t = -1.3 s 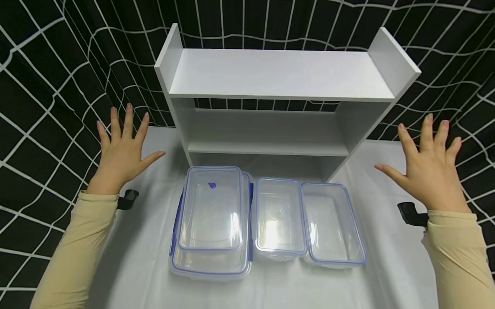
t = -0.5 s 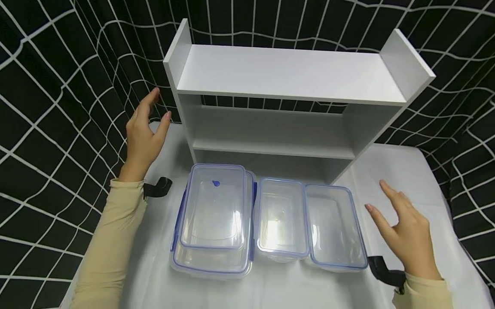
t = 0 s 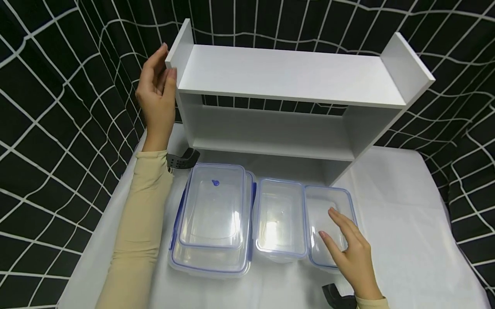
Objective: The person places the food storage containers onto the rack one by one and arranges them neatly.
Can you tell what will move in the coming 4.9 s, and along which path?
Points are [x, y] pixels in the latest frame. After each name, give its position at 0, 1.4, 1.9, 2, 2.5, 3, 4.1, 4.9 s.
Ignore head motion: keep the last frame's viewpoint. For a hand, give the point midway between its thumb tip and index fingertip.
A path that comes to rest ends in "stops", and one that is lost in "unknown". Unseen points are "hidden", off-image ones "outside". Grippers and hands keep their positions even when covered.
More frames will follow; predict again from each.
clear container with blue-rimmed lid: [281, 219] [281, 219] [283, 220] [284, 221] [281, 224] [280, 224] [285, 199] [301, 150]
right hand: [328, 216] [298, 231] [301, 231] [304, 231] [313, 226] [310, 228] [318, 204] [338, 164]

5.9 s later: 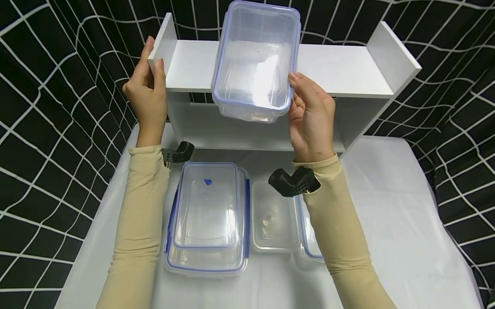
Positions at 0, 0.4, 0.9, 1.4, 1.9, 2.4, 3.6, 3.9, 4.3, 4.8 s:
clear container with blue-rimmed lid: [257, 61] [239, 43] [239, 42] [225, 40] [211, 41] [203, 41] [204, 45] stops
clear container with blue-rimmed lid: [312, 225] [312, 225] [312, 225] [312, 225] [312, 225] [312, 225] [312, 225] [312, 225] [312, 225] [325, 215]
right hand: [296, 80] [279, 56] [272, 64] [256, 55] [250, 60] [245, 60] [328, 164] [329, 186] [317, 208] [313, 213]

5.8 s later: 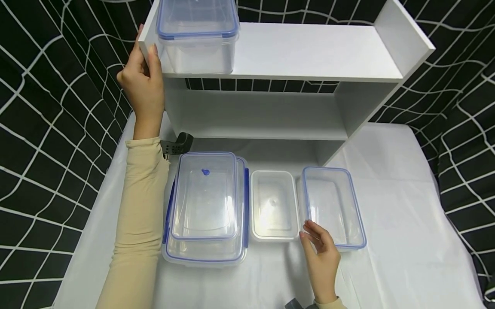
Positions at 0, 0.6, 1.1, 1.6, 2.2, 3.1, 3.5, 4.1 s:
clear container with white-rimmed lid: [274, 205] [274, 205] [274, 206] [275, 206] [278, 206] [296, 184] [321, 147] [351, 111]
right hand: [310, 222] [304, 231] [299, 229] [300, 231] [303, 232] [325, 218] [351, 194] [380, 177]

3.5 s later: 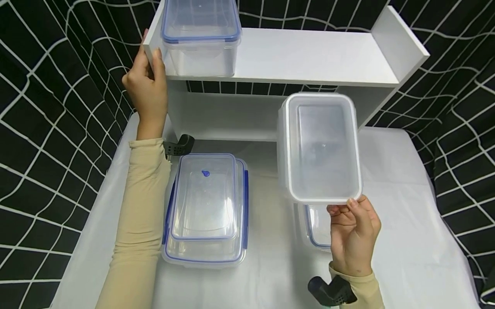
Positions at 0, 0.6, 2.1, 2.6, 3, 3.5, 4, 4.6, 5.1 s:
clear container with white-rimmed lid: [320, 149] [348, 114] [299, 38] [287, 31] [283, 29] [283, 34] stops
right hand: [349, 195] [377, 178] [330, 78] [316, 70] [314, 72] [330, 100] [351, 142] [367, 185] [367, 213]

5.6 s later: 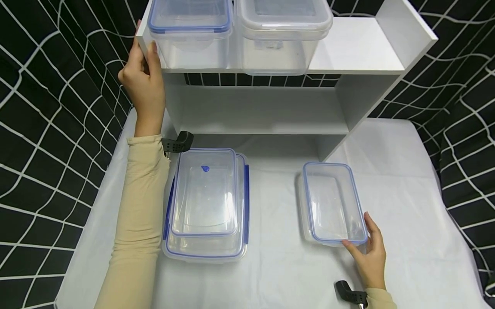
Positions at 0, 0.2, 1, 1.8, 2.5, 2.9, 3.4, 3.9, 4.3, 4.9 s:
clear container with blue-rimmed lid: [333, 203] [333, 203] [316, 193] [308, 193] [297, 195] [296, 193] [295, 192] [299, 190] [294, 193] [293, 193]
right hand: [355, 221] [353, 220] [334, 212] [330, 214] [319, 216] [318, 212] [315, 210] [317, 209] [316, 214] [313, 210]

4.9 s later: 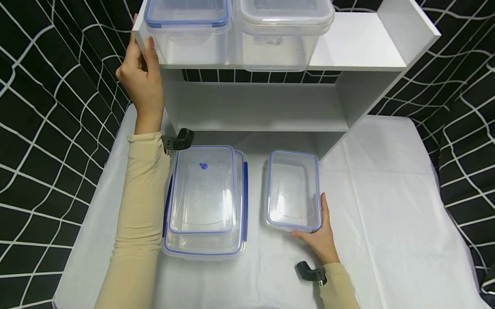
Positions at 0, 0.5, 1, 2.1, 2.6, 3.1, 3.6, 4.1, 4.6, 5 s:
clear container with blue-rimmed lid: [293, 191] [293, 191] [298, 188] [281, 194] [277, 191] stops
right hand: [313, 208] [313, 208] [318, 207] [310, 211] [301, 210] [296, 210] [293, 210] [297, 207] [298, 206] [294, 208]

